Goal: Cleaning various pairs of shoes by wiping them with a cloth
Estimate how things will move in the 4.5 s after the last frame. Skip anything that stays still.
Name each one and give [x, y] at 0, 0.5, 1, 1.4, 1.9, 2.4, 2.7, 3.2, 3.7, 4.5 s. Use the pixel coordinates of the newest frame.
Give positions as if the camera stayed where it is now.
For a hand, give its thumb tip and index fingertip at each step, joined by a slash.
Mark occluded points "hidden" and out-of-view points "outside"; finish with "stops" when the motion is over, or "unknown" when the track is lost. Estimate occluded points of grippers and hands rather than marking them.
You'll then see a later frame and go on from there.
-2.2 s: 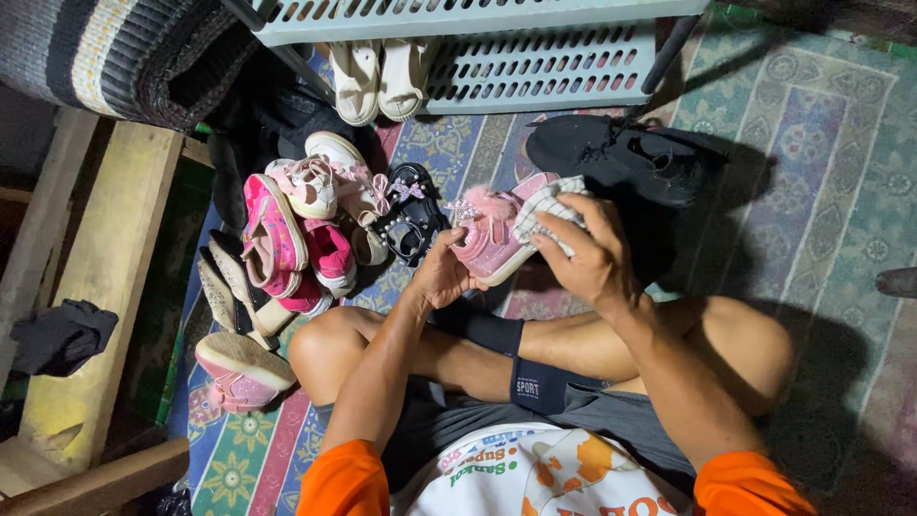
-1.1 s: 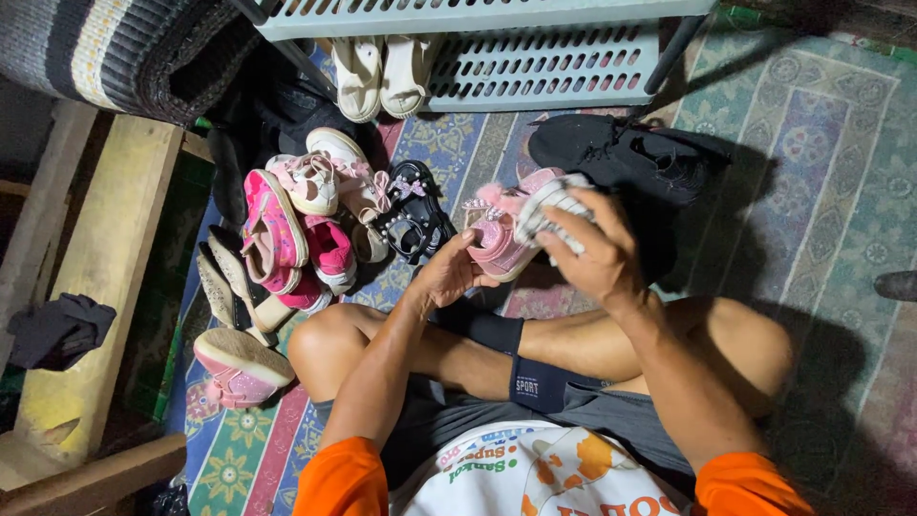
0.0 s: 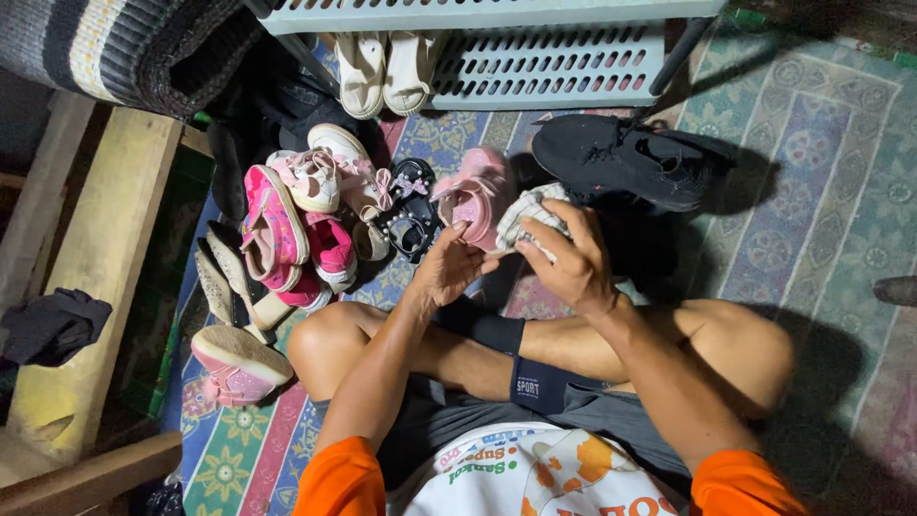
pink child's sneaker with fluffy bow: [477, 198] [465, 198] [467, 205] [468, 205] [471, 206] [470, 203] [480, 205] [502, 214] [517, 221] [508, 231]
white checkered cloth: [530, 216] [507, 225] [498, 232] [504, 230] [501, 235] [511, 227] [530, 223] [556, 208] [572, 201] [568, 196]
left hand: [459, 222]/[486, 233] [467, 225]/[484, 236] [475, 225]/[495, 234] [477, 224]/[495, 236] [479, 226]/[498, 239] [469, 224]/[494, 236] [469, 236]/[496, 241] [496, 280]/[507, 235] [498, 290]/[502, 211] [470, 231]/[479, 221]
right hand: [520, 240]/[523, 221] [499, 248]/[501, 232] [493, 254]/[488, 243] [497, 253]/[495, 237] [497, 254]/[495, 239] [499, 260]/[500, 234] [519, 242]/[523, 218] [548, 221]/[555, 200] [561, 210]/[578, 187] [555, 214]/[565, 191]

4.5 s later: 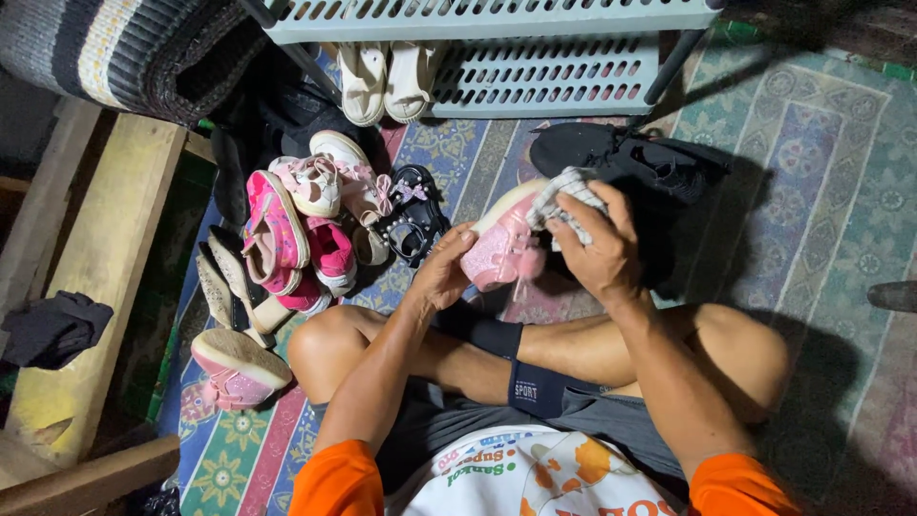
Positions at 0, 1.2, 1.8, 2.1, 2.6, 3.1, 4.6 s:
pink child's sneaker with fluffy bow: [506, 236] [504, 231] [504, 231] [507, 211] [503, 236] [507, 235] [491, 200]
white checkered cloth: [565, 201] [521, 225] [517, 225] [493, 248] [525, 219] [536, 208] [535, 233]
right hand: [552, 219]/[562, 196] [512, 244]/[510, 226] [517, 235]/[511, 221] [496, 260]/[491, 249] [515, 236]/[517, 217] [523, 229]/[525, 210] [527, 228]/[536, 211]

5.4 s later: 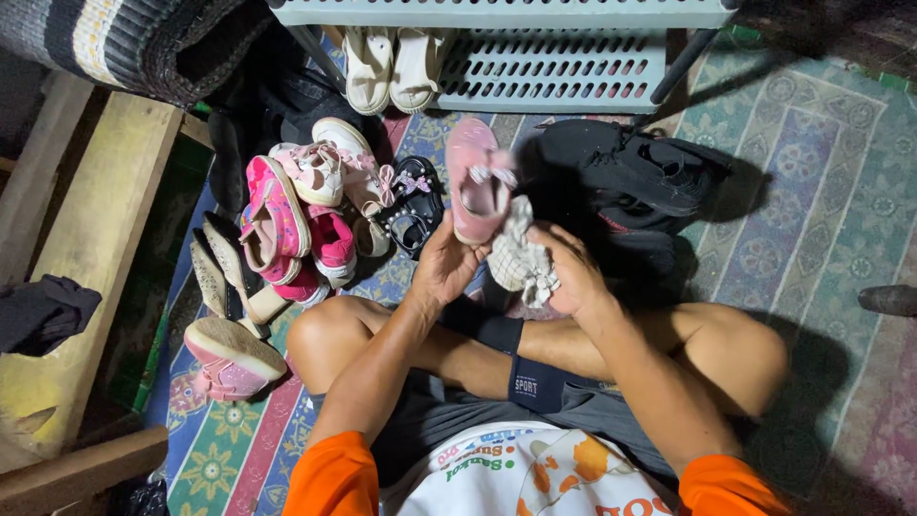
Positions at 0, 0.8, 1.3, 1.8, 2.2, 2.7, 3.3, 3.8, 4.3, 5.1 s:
pink child's sneaker with fluffy bow: [477, 182] [475, 190] [471, 183] [495, 190] [509, 184] [565, 144] outside outside outside hidden
white checkered cloth: [517, 255] [525, 217] [502, 235] [534, 241] [544, 237] [602, 204] [670, 60] outside outside [649, 160]
left hand: [451, 211]/[472, 205] [474, 218]/[469, 201] [465, 215]/[461, 197] [473, 214]/[482, 192] [481, 225]/[480, 192] [543, 208]/[531, 163] [600, 70]/[598, 19] outside outside [570, 173]/[567, 140]
right hand: [519, 224]/[524, 228] [519, 228]/[531, 204] [505, 253]/[506, 232] [532, 235]/[533, 219] [543, 225]/[546, 210] [599, 190]/[604, 168] [686, 44]/[680, 33] outside outside [660, 157]/[672, 133]

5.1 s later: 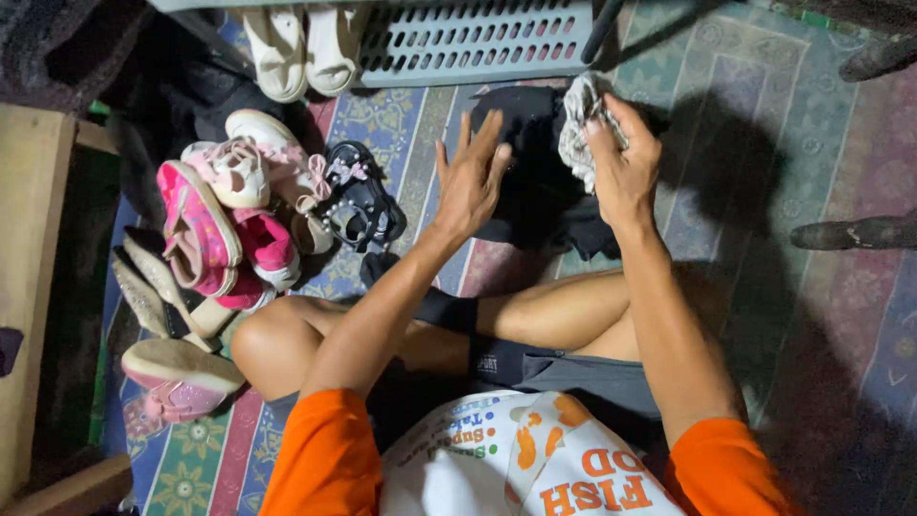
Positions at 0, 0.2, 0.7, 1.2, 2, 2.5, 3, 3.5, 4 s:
white checkered cloth: [585, 129] [580, 151] [549, 188] [533, 194] [532, 217] [555, 186] [497, 165] [500, 156] [491, 169]
black knit sneaker: [552, 222] [552, 222] [514, 218] [471, 209] [497, 175] [476, 194] [472, 201] [474, 212] [472, 220]
left hand: [506, 151]/[501, 115] [488, 198]/[478, 170] [476, 219]/[463, 190] [429, 155]/[414, 125] [489, 237]/[477, 204] [461, 245]/[458, 215] [447, 217]/[455, 197] [450, 207]/[465, 211] [458, 212]/[469, 220]
right hand: [595, 125]/[604, 98] [589, 154]/[599, 128] [552, 194]/[552, 171] [537, 202]/[530, 182] [469, 215]/[509, 215] [566, 173]/[574, 191] [503, 174]/[502, 149] [507, 178]/[500, 151] [491, 184]/[490, 165]

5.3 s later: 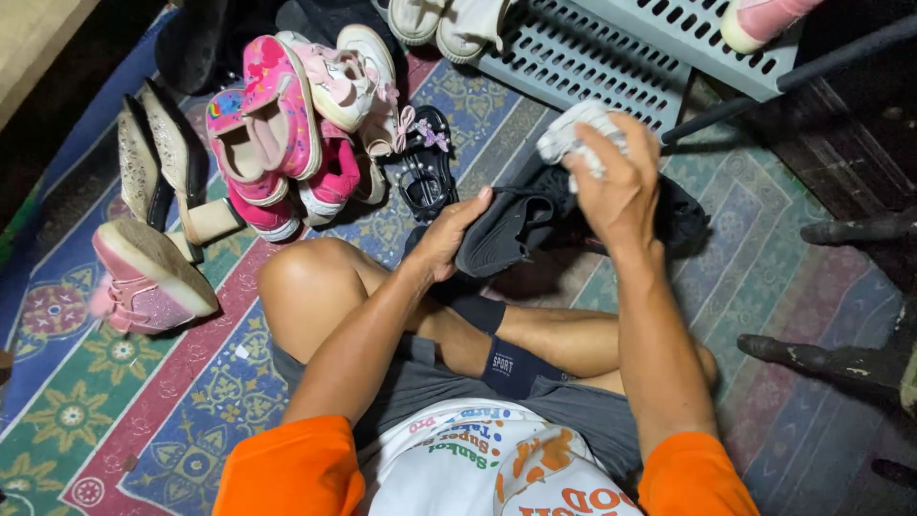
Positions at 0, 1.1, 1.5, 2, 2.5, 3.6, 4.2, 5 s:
white checkered cloth: [577, 138] [563, 188] [537, 145] [531, 141] [531, 169] [526, 183] [532, 176] [542, 176]
black knit sneaker: [526, 212] [521, 192] [493, 154] [490, 143] [498, 148] [485, 148] [498, 161] [496, 174]
left hand: [496, 194]/[507, 205] [480, 208]/[505, 217] [451, 170]/[475, 183] [440, 153]/[483, 174] [442, 162]/[485, 182] [452, 186]/[459, 180] [462, 170]/[470, 174] [460, 179]/[483, 190]
right hand: [569, 159]/[580, 131] [557, 209]/[566, 182] [538, 161]/[542, 135] [527, 159]/[532, 134] [528, 188]/[533, 163] [521, 200]/[521, 178] [523, 197]/[532, 171] [534, 194]/[540, 172]

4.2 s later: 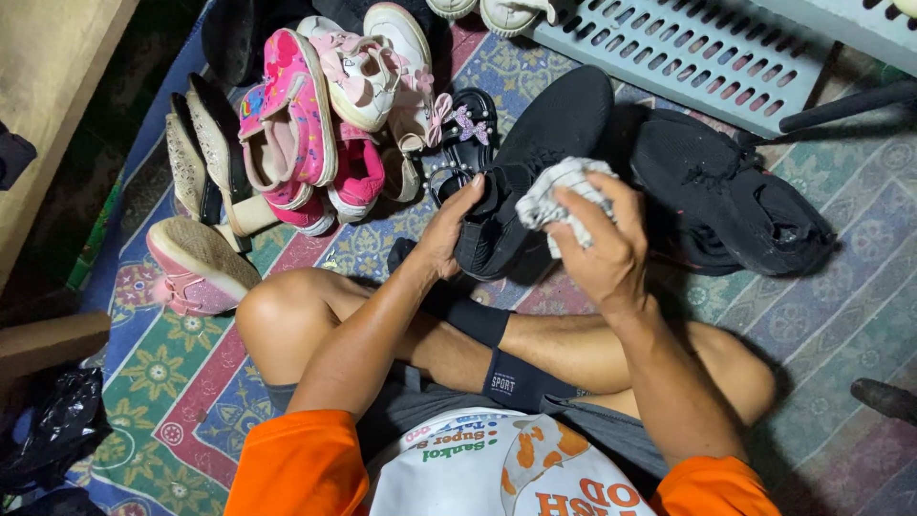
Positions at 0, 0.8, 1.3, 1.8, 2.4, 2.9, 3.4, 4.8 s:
white checkered cloth: [562, 198] [571, 201] [584, 201] [602, 189] [624, 172] [594, 187] [608, 173] [611, 176]
black knit sneaker: [532, 169] [531, 182] [538, 189] [546, 192] [552, 209] [549, 213] [546, 214] [539, 234]
left hand: [486, 181]/[500, 181] [487, 187]/[515, 199] [493, 194]/[510, 198] [502, 208]/[511, 178] [517, 247]/[523, 185] [507, 237]/[522, 183] [498, 227]/[519, 197] [510, 216]/[525, 198]
right hand: [550, 220]/[560, 193] [561, 220]/[567, 198] [573, 218]/[579, 195] [594, 212]/[599, 189] [616, 188]/[622, 166] [580, 213]/[584, 188] [594, 199]/[601, 171] [603, 201]/[613, 174]

